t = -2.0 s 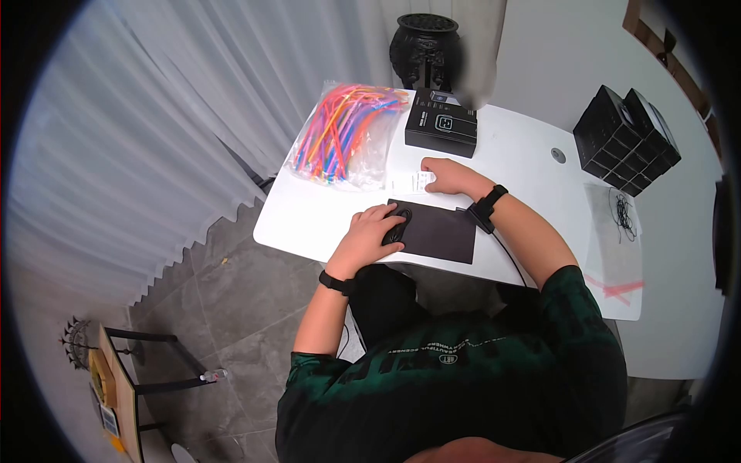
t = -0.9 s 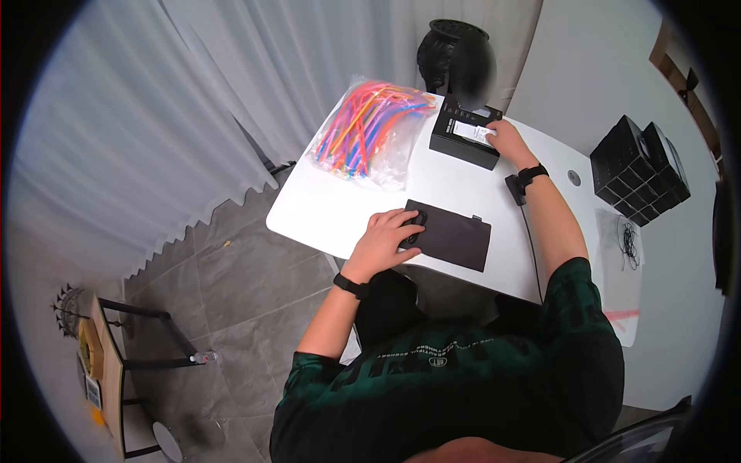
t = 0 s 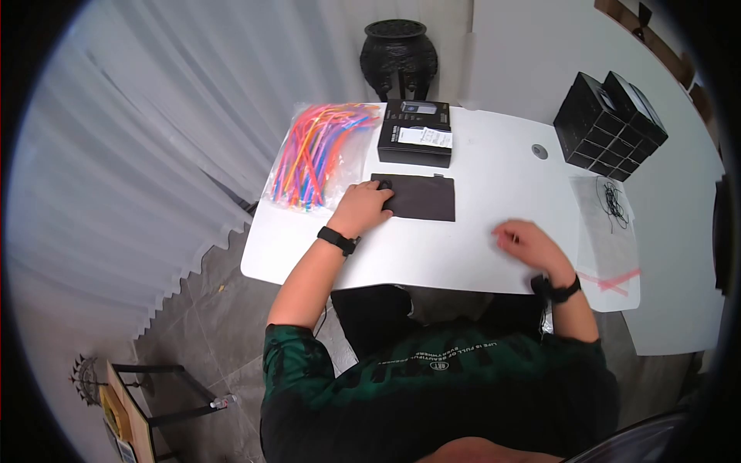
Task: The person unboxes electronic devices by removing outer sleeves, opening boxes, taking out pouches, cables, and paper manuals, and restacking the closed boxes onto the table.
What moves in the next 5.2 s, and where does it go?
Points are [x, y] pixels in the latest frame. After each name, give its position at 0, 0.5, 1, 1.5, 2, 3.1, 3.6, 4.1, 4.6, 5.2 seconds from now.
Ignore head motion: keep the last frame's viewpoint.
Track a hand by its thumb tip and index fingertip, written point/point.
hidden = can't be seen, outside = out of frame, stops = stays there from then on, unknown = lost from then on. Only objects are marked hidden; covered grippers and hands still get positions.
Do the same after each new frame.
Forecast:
black printed box sleeve: [619, 95] [619, 95] [654, 111] [647, 108] [643, 105] [535, 219] [529, 234] [524, 269] [471, 261] [515, 233]
black flip-lid box with robot face: hidden hidden hidden hidden hidden hidden hidden hidden [508, 268] [578, 256]
left hand: [388, 214]/[390, 195] [395, 203]/[396, 179] [441, 277]/[441, 260] [429, 280]/[429, 262] [426, 276]/[429, 259] [467, 250]/[463, 241] [465, 247]/[454, 245] [453, 254]/[451, 253] [391, 248]/[390, 246] [457, 223]/[454, 219]
right hand: [500, 242]/[497, 235] [526, 280]/[523, 269] [634, 115]/[652, 113] [631, 113]/[647, 115] [630, 115]/[646, 114] [525, 289]/[536, 253] [524, 288]/[534, 248] [520, 294]/[532, 249] [525, 300]/[539, 254] [587, 300]/[607, 263]

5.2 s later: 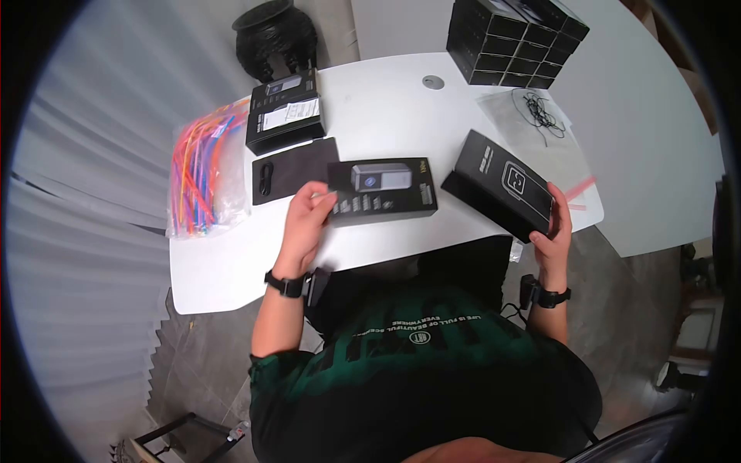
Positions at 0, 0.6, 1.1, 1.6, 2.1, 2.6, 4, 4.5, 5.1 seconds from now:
black printed box sleeve: [381, 190] [431, 159] stops
black flip-lid box with robot face: [501, 185] [450, 188] [381, 233] [386, 230] [381, 234] [378, 233] [376, 240] [365, 247] [361, 246]
left hand: [335, 195]/[331, 192] [360, 210]/[371, 190] [353, 273]/[336, 227] [387, 260]/[407, 213] [284, 277]/[220, 224] [279, 277]/[267, 260] [345, 285]/[330, 217] [334, 290]/[321, 225] [331, 287]/[320, 229]
right hand: [527, 235]/[544, 183] [496, 240]/[518, 178] [425, 266]/[423, 204] [426, 261]/[425, 190] [430, 259]/[412, 215] [429, 256]/[416, 226] [414, 255]/[406, 198] [400, 268]/[383, 214] [394, 250]/[374, 223]

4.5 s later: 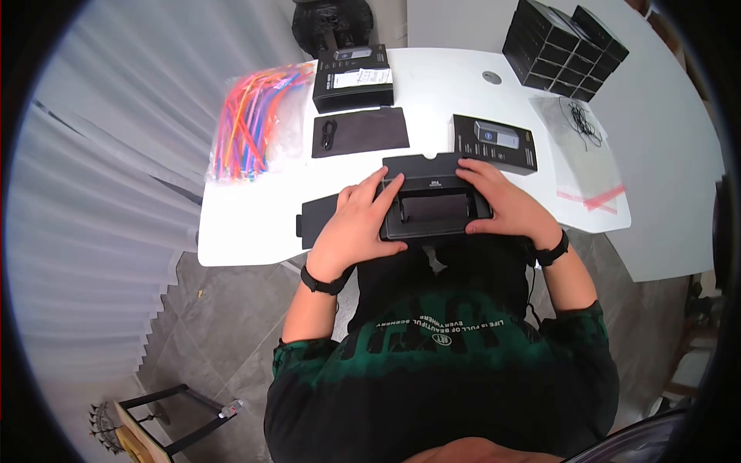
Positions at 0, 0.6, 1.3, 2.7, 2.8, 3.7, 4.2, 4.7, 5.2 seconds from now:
black flip-lid box with robot face: [434, 208] [431, 207] [439, 202] [463, 191] stops
dark gray fabric pouch: [437, 208] [437, 208] [432, 203] [450, 42] [452, 37] outside [458, 57] [477, 63] [494, 54]
left hand: [398, 247]/[400, 176] [396, 244]/[397, 182] [407, 236]/[406, 169] [460, 60]/[438, 61] [455, 38]/[438, 54] outside [394, 53]/[437, 65] [404, 69]/[449, 75] [430, 90]/[455, 93]
right hand: [469, 231]/[460, 176] [465, 213]/[449, 184] [464, 204]/[458, 189] [466, 78]/[467, 56] [478, 63]/[456, 33] [494, 49]/[463, 36] [517, 45]/[504, 45] [506, 43]/[499, 38] [528, 31]/[514, 21]

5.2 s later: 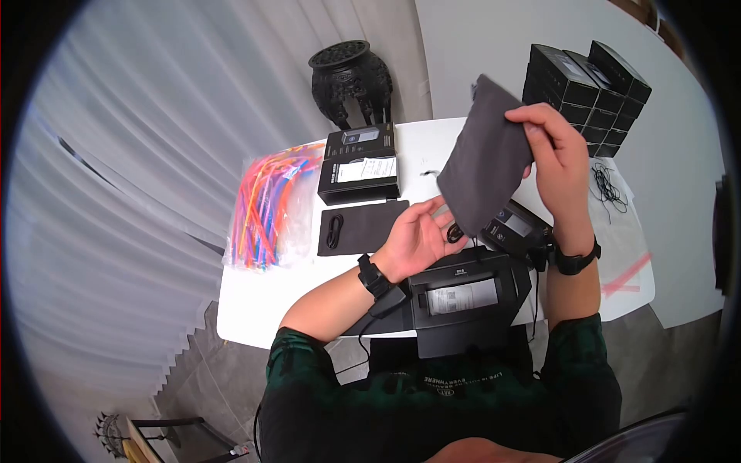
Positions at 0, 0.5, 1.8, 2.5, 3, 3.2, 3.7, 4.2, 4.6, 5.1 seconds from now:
dark gray fabric pouch: [486, 159] [537, 138] [419, 224] [353, 211] [368, 227] [370, 226] [363, 230] stops
coiled black cable: [455, 233] [447, 217] [308, 254] [280, 205] [312, 209] [315, 209] [312, 206] [329, 230] stops
left hand: [426, 194]/[456, 192] [442, 212]/[461, 201] [339, 257]/[325, 262] [301, 215]/[289, 212] [322, 230]/[310, 223] [324, 229]/[312, 223] [303, 209]/[308, 219] [329, 233]/[321, 236] [339, 310]/[335, 308] [349, 330]/[372, 329]
right hand: [529, 119]/[511, 107] [599, 113]/[596, 89] [465, 187]/[461, 179] [393, 205]/[390, 205] [405, 222]/[402, 217] [407, 224]/[404, 218] [372, 226]/[380, 221] [475, 250]/[475, 244] [542, 271]/[543, 266] [528, 279]/[528, 285]

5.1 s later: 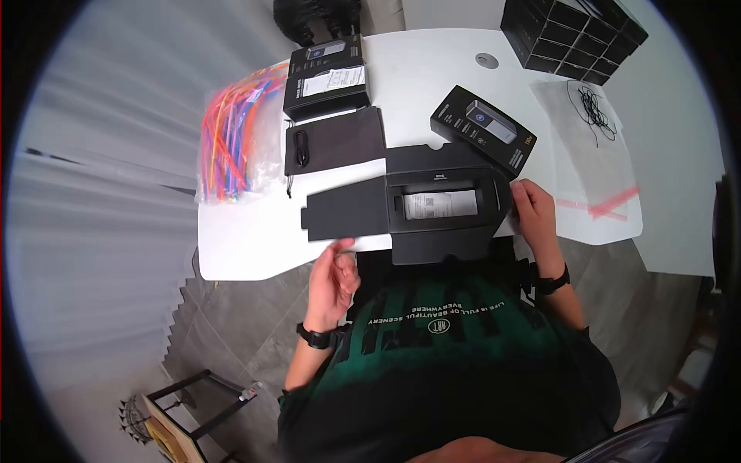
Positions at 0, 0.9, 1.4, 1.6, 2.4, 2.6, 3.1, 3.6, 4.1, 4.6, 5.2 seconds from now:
white folded paper manual: [441, 205] [423, 203] [421, 204] [423, 207] [445, 214] [477, 182] [526, 208] [522, 195] [510, 225] [510, 216] [510, 190]
left hand: [326, 246]/[350, 243] [392, 228]/[389, 244] [393, 231]/[391, 245] [392, 231]/[392, 246] [396, 236]/[394, 238] [397, 249]/[388, 222] [404, 259]/[378, 202] [409, 243]/[377, 172] [412, 276]/[416, 171] [417, 257]/[392, 185] [415, 243]/[390, 190]
right hand: [512, 188]/[512, 195] [440, 204]/[440, 199] [438, 206]/[437, 201] [442, 211]/[438, 210] [452, 217]/[443, 201] [491, 188]/[484, 177] [534, 201]/[515, 176] [529, 206]/[510, 179] [522, 228]/[492, 196] [520, 220]/[489, 187] [522, 180]/[500, 157]

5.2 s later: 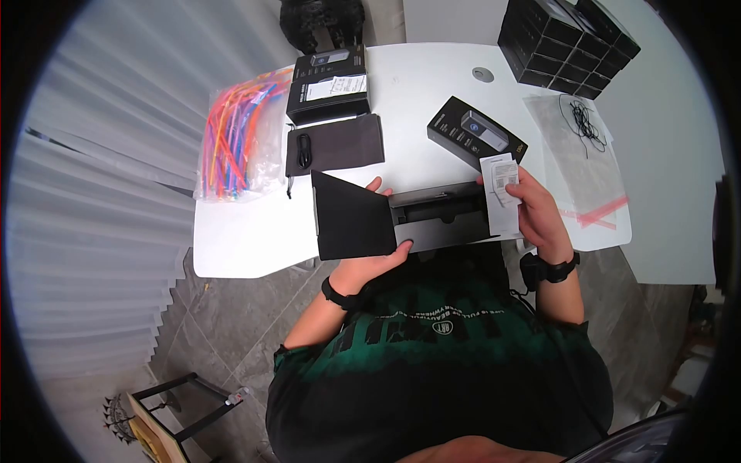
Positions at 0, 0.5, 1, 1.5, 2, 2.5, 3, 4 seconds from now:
black flip-lid box with robot face: [438, 218] [448, 213] [440, 221] [440, 221] [440, 221] [440, 221] [440, 221] [420, 224]
white folded paper manual: [501, 194] [522, 199] [480, 204] [447, 198] [444, 207] [438, 212] [439, 213] [430, 219]
left hand: [409, 244]/[387, 191] [413, 253]/[415, 199] [421, 218]/[427, 188] [430, 194]/[425, 182] [424, 207]/[417, 195] [421, 218]/[410, 204] [421, 230]/[424, 217] [405, 258]/[409, 206]
right hand: [512, 185]/[492, 164] [530, 190]/[516, 167] [488, 204]/[485, 181] [465, 205]/[462, 172] [465, 207]/[459, 182] [464, 214]/[459, 206] [463, 218]/[460, 213] [465, 249]/[432, 201]

